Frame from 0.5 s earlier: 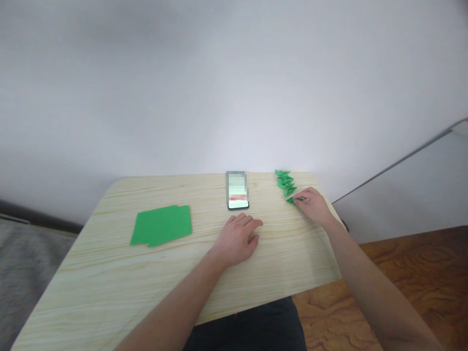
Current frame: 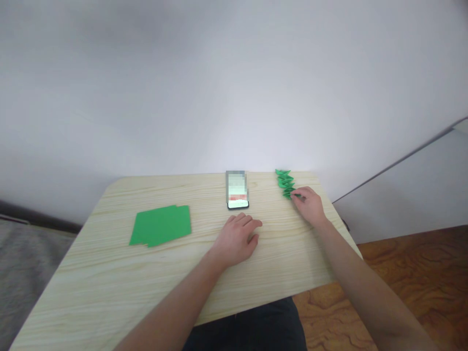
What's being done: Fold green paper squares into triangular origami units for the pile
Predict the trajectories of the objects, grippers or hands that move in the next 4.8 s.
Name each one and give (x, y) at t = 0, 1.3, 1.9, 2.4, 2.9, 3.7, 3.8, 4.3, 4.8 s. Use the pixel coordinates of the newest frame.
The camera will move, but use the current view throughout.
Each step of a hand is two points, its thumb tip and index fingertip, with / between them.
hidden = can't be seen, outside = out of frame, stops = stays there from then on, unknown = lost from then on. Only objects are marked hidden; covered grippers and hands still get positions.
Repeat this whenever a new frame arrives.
folded green origami unit: (295, 195) (298, 174) stops
green paper sheet: (157, 225) (157, 225) (157, 225) (157, 225) (157, 225) (164, 224) (163, 226) (163, 224) (218, 252)
left hand: (256, 235)/(262, 228) (256, 235)/(261, 231) (253, 235)/(258, 231) (245, 242)/(250, 237) (243, 242)/(249, 237) (159, 243)/(161, 238) (157, 241)/(160, 238) (153, 235)/(156, 229) (206, 264)/(213, 264)
right hand: (293, 196)/(290, 195) (307, 176)/(307, 171) (302, 197)/(305, 188) (292, 192)/(289, 188) (288, 176)/(284, 173) (181, 238)/(178, 231) (180, 237)/(178, 234) (179, 230)/(176, 231) (238, 259)/(229, 260)

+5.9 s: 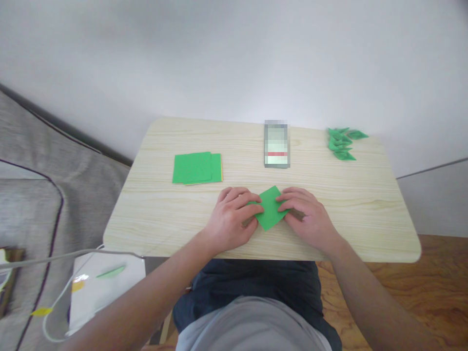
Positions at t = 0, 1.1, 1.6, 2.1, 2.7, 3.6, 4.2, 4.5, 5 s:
left hand: (255, 216)/(264, 214) (262, 217)/(264, 196) (260, 211)/(262, 206) (260, 211)/(265, 206) (260, 211)/(266, 204) (262, 211)/(266, 201) stops
right hand: (287, 212)/(280, 212) (283, 210)/(283, 208) (281, 208)/(282, 207) (279, 207)/(281, 207) (277, 206)/(280, 207) (278, 206)/(281, 202) (285, 206)/(287, 196) (286, 206)/(285, 196) (289, 213)/(286, 206)

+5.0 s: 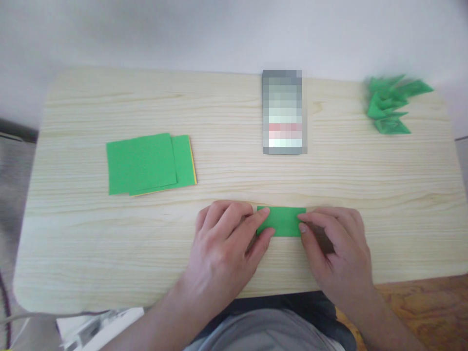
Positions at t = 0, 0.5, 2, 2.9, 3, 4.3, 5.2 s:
green paper sheet: (281, 221) (283, 226) (287, 229) (299, 234) (295, 236) (285, 228) (285, 224)
left hand: (266, 230)/(270, 213) (267, 232)/(271, 215) (270, 245)/(281, 228) (285, 244)/(292, 242) (281, 251)/(291, 248) (270, 261)/(281, 245) (273, 258)/(286, 239)
right hand: (306, 228)/(302, 218) (281, 228)/(299, 214) (301, 246)/(304, 225) (310, 248)/(300, 247) (309, 250)/(296, 252) (288, 221)/(290, 219) (286, 219)/(289, 217)

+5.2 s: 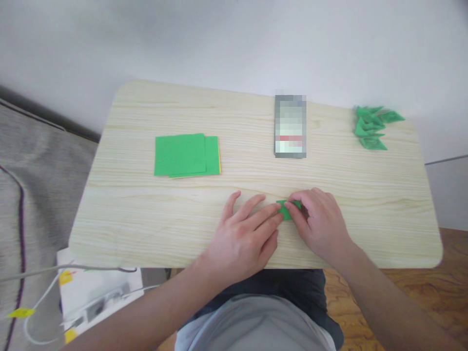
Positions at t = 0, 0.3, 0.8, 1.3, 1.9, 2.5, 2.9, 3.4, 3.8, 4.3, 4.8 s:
green paper sheet: (287, 209) (287, 209) (288, 207) (292, 211) (291, 211) (279, 204) (283, 191) (283, 190) (281, 192) (278, 188) (278, 188)
left hand: (277, 232)/(287, 219) (276, 232)/(288, 220) (274, 234)/(290, 223) (278, 238)/(290, 227) (276, 243)/(290, 231) (269, 238)/(287, 222) (271, 203)/(281, 194) (277, 202)/(283, 194) (274, 204)/(284, 202) (269, 204)/(279, 203) (268, 205)/(278, 204)
right hand: (288, 206)/(290, 206) (288, 205)/(290, 205) (290, 202)/(296, 192) (297, 217)/(301, 204) (297, 219)/(294, 193) (291, 206)/(282, 203) (294, 188)/(289, 189) (296, 203)/(290, 204) (298, 201)/(291, 204) (293, 195)/(291, 195) (290, 192)/(294, 194)

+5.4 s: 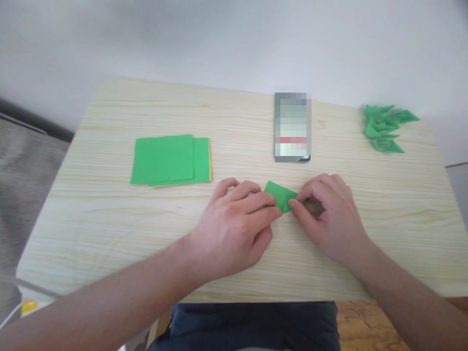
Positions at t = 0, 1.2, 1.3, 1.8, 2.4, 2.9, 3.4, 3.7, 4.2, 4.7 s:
left hand: (269, 222)/(285, 217) (274, 223)/(284, 220) (274, 223)/(284, 220) (278, 229)/(289, 222) (277, 220)/(280, 219) (279, 210)/(273, 211) (277, 208)/(270, 208) (275, 206)/(271, 206) stops
right hand: (295, 202)/(301, 204) (300, 202)/(298, 200) (302, 202)/(301, 200) (296, 198)/(291, 196) (292, 212)/(288, 198) (298, 217)/(292, 218) (290, 214)/(293, 220) (289, 212)/(292, 220) (293, 214)/(288, 212) (294, 217)/(286, 213)

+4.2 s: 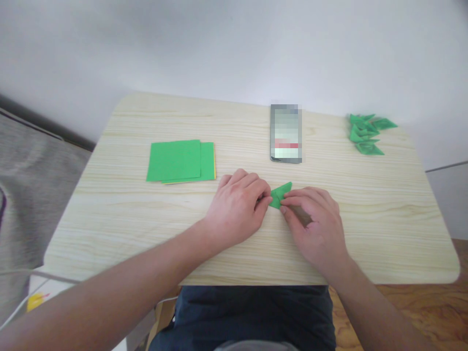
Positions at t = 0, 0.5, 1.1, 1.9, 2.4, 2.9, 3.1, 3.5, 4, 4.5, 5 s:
green paper sheet: (279, 195) (279, 196) (279, 196) (278, 196) (276, 196) (279, 198) (278, 200) (280, 200) (294, 178) (280, 166) (280, 170)
left hand: (268, 198)/(267, 200) (269, 198)/(267, 199) (269, 197)/(266, 199) (265, 197)/(270, 198) (260, 197)/(269, 196) (260, 198)/(270, 197) (260, 198)/(270, 197) (272, 205)/(273, 193) (287, 179)/(286, 154) (282, 165)/(275, 155) (278, 168)/(277, 160)
right hand: (287, 207)/(282, 205) (288, 209)/(280, 206) (291, 210)/(281, 207) (288, 208)/(277, 201) (284, 208)/(275, 197) (288, 207)/(284, 189) (289, 205)/(286, 191) (290, 204)/(291, 193) (300, 188)/(311, 175) (284, 162)/(286, 151) (285, 167)/(289, 162)

